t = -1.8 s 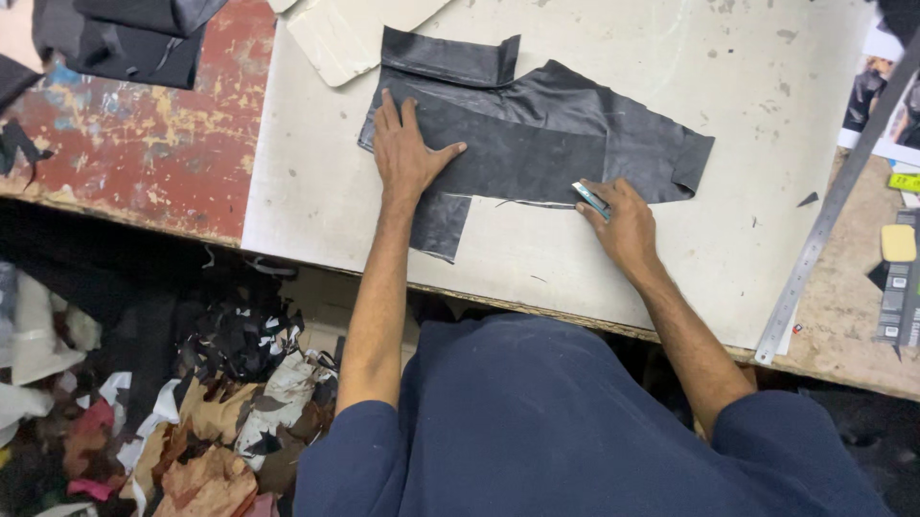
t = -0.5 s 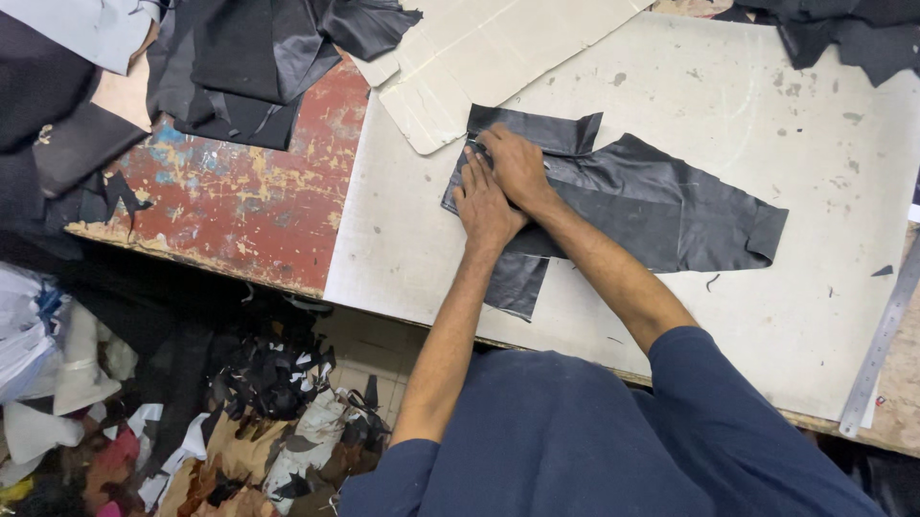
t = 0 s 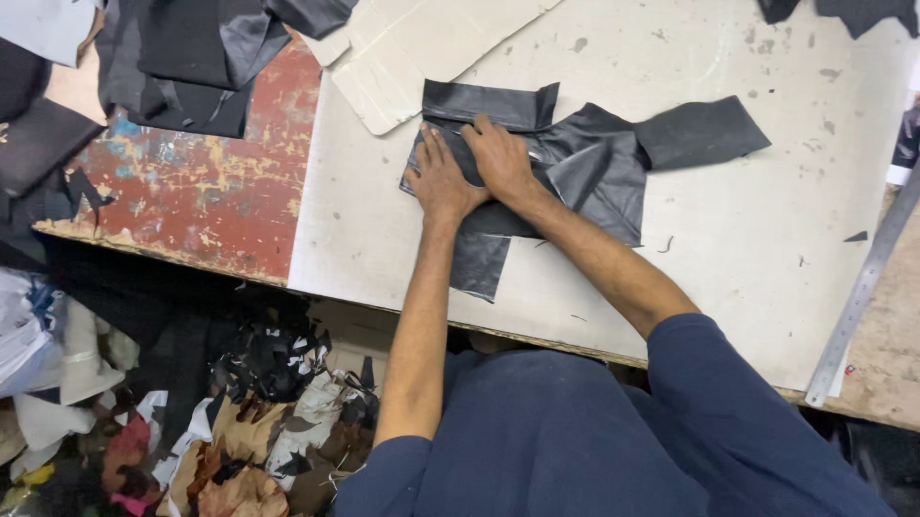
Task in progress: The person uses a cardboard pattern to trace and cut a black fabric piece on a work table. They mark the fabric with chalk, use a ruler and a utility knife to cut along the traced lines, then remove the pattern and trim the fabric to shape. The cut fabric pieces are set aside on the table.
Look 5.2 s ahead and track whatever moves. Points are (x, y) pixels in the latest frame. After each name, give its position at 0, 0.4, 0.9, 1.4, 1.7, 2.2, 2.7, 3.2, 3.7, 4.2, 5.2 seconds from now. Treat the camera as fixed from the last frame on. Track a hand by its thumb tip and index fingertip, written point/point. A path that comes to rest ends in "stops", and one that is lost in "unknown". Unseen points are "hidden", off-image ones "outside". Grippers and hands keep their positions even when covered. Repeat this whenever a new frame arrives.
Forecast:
teal utility knife: (500, 146) (603, 174) (726, 197) (576, 225) (443, 166) (444, 165) (480, 227) (460, 319) (492, 237) (533, 226) (730, 273)
matte black shaped panel: (525, 201) (525, 201) (525, 201) (524, 199) (522, 202) (509, 197) (500, 192) (509, 201) (534, 202) (538, 207) (634, 284)
left hand: (502, 191)/(433, 134) (506, 198)/(431, 132) (509, 195)/(431, 127) (438, 133)/(447, 131) (433, 142)/(454, 132) (440, 142)/(455, 138) (441, 145)/(459, 141) (443, 135)/(454, 143) (471, 198)/(447, 139) (468, 195)/(442, 136) (552, 324)/(581, 299)
right hand: (468, 135)/(461, 122) (582, 179)/(564, 160) (701, 191)/(687, 174) (580, 230)/(571, 208) (447, 173)/(437, 153) (443, 170)/(438, 156) (476, 234)/(475, 209) (457, 335)/(457, 322) (501, 239)/(476, 229) (496, 240)/(477, 227) (624, 271)/(640, 203)

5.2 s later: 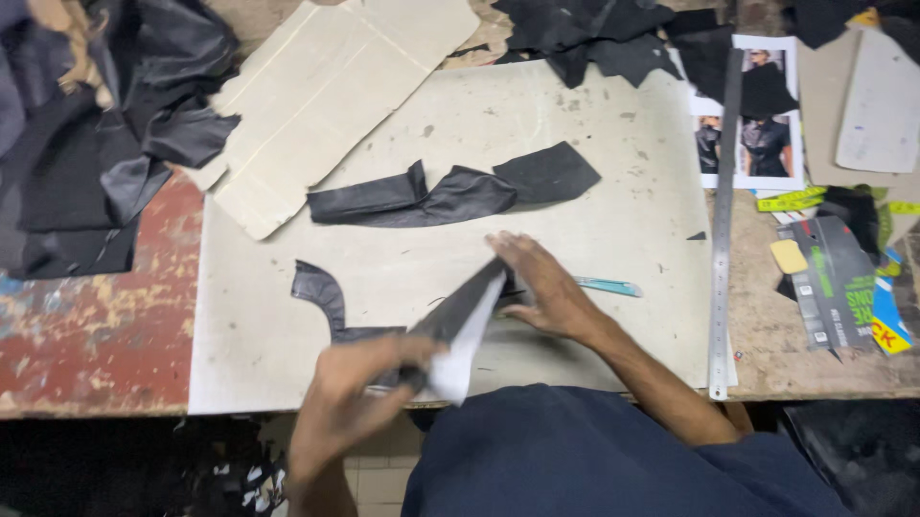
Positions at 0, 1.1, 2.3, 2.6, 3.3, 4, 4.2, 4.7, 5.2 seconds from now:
matte black shaped panel: (463, 323) (499, 309) outside outside (726, 381) (257, 220) (97, 137) (91, 180) (91, 180)
curved black leather offcut: (339, 327) (339, 327) (339, 327) (339, 327) (339, 327) (339, 327) (339, 327) (339, 327) (402, 330)
left hand: (417, 379)/(432, 349) (453, 256)/(445, 252) (702, 406)/(704, 407) (753, 426)/(726, 431) (728, 395)/(712, 388) (230, 217)/(224, 197) (37, 146)/(27, 135) (268, 301)/(266, 305) (358, 364)/(352, 352)
right hand: (501, 312)/(491, 249) (588, 366)/(598, 353) outside outside (763, 440)/(775, 432) (498, 346)/(487, 328) (473, 328)/(463, 311) (441, 321)/(442, 297) (455, 326)/(465, 323)

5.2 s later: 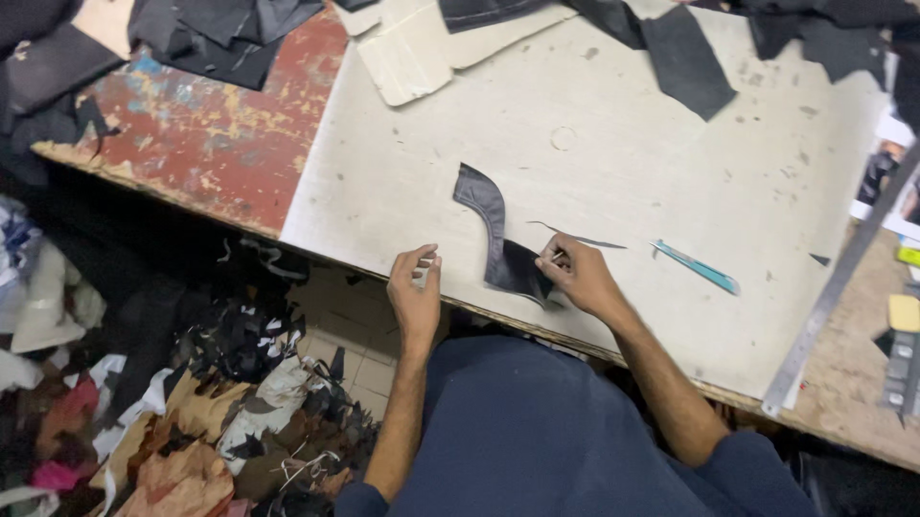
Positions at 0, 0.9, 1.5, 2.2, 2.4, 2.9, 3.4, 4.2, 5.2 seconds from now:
teal utility knife: (696, 267) (696, 267) (696, 267) (696, 267) (696, 267) (688, 266) (732, 309) (766, 335) (766, 335)
long black leather offcut: (618, 23) (597, 13) (590, 89) (517, 272) (530, 244) (529, 241) (535, 249) (542, 258) outside
curved black leather offcut: (500, 244) outside stops
left hand: (437, 262)/(435, 249) (585, 2)/outside (510, 70)/(515, 64) (428, 209)/(423, 207) (471, 187)/(464, 182) (547, 241)/(527, 186) (540, 251)/(536, 195) (544, 235)/(535, 230) (569, 276)/(568, 271)
right hand: (537, 262)/(547, 264) (807, 346)/(836, 316) (667, 113)/(673, 97) (612, 307)/(606, 298) (617, 289)/(624, 291) (668, 283)/(681, 263) (716, 310)/(725, 302) (721, 382)/(753, 357) outside

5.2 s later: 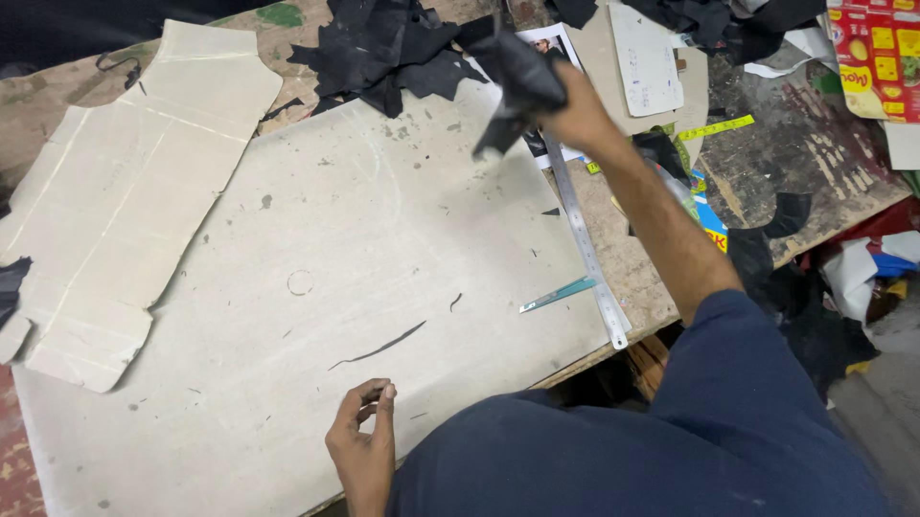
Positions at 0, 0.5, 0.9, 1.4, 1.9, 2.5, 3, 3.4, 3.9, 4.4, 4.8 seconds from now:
long black leather offcut: (517, 83) (553, 29) (553, 29) (553, 29) (553, 29) (553, 29) (553, 29) (553, 29) (553, 29) (553, 29) hidden
steel ruler: (579, 230) (570, 207) (583, 198) (573, 190) stops
rectangular black leather strip: (507, 61) (507, 61) (507, 61) (505, 49) (492, 182) (523, 345) (468, 251) (459, 250) stops
small folded black leather piece: (658, 149) (658, 149) (658, 149) (658, 149) (658, 149) (658, 149) (658, 149) (650, 149) (549, 179) (490, 234) (490, 234)
thin black leather sliver: (381, 348) (412, 348) (496, 378) (471, 368) (477, 354) (482, 386) (482, 386) hidden hidden hidden hidden
left hand: (386, 390)/(386, 383) (392, 370)/(390, 374) (475, 395)/(472, 391) (455, 384)/(452, 382) (470, 379)/(466, 374) (477, 363)/(470, 358) (372, 313)/(386, 274) (470, 355)/(460, 338) (551, 390)/(512, 352) (519, 432)/(531, 410) (423, 443)/(433, 421)
right hand: (526, 114)/(526, 80) (549, 192)/(538, 176) (577, 204)/(564, 194) (526, 114)/(515, 96) (505, 223)/(484, 216) (558, 352)/(534, 323) (618, 208)/(606, 192) (656, 170)/(664, 164) (526, 225)/(532, 201) (485, 403)/(476, 397) (338, 350)/(325, 318)

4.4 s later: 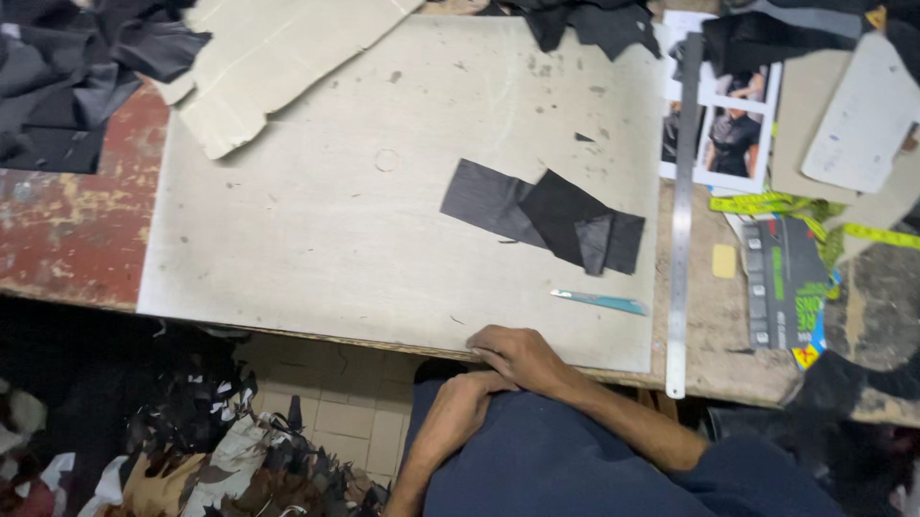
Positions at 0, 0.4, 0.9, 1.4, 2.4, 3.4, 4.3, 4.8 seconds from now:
large cream cardboard pattern: (280, 57) (280, 57) outside outside (167, 71) stops
large glossy black leather piece: (144, 32) (144, 32) (144, 32) (144, 32) outside (187, 35) stops
ragged black leather scrap: hidden hidden hidden hidden hidden outside (385, 246) (399, 273)
left hand: (490, 392)/(512, 383) (408, 349)/(426, 337) (239, 222)/(245, 212) (72, 42)/(62, 29) outside outside (351, 288)/(355, 278) (364, 247)/(377, 237)
right hand: (477, 353)/(473, 343) (388, 237)/(393, 206) (338, 41)/(376, 12) outside outside (278, 143)/(268, 127) (434, 266)/(447, 257) (443, 302)/(453, 288)

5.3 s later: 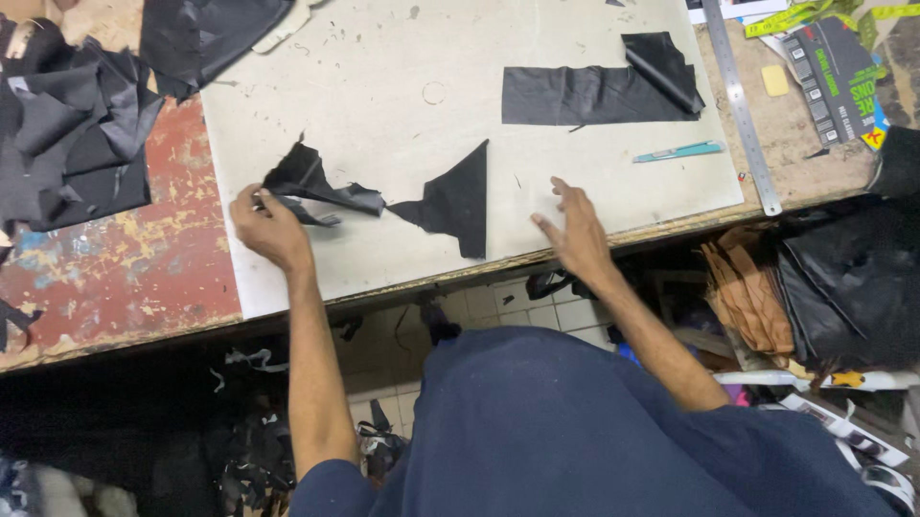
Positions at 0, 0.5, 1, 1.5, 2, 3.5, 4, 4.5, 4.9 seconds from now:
ragged black leather scrap: (410, 204) (407, 247) (428, 167) (434, 160) (443, 158) stops
grey card template with green print: (831, 82) (831, 82) (831, 82) (831, 82) (840, 72) (487, 188) (476, 178) stops
left hand: (268, 190)/(265, 185) (161, 174)/(155, 162) (234, 187)/(229, 178) (511, 195)/(516, 158) (578, 224)/(560, 167) (408, 164)/(397, 127) (459, 190)/(441, 165) (467, 199)/(439, 163) (456, 197)/(438, 165)
right hand: (534, 219)/(554, 180) (516, 257)/(506, 250) (456, 160)/(452, 119) (485, 288)/(479, 234) (804, 112)/(855, 70) (518, 217)/(518, 187) (513, 203)/(507, 175) (548, 238)/(542, 221) (526, 268)/(511, 235)

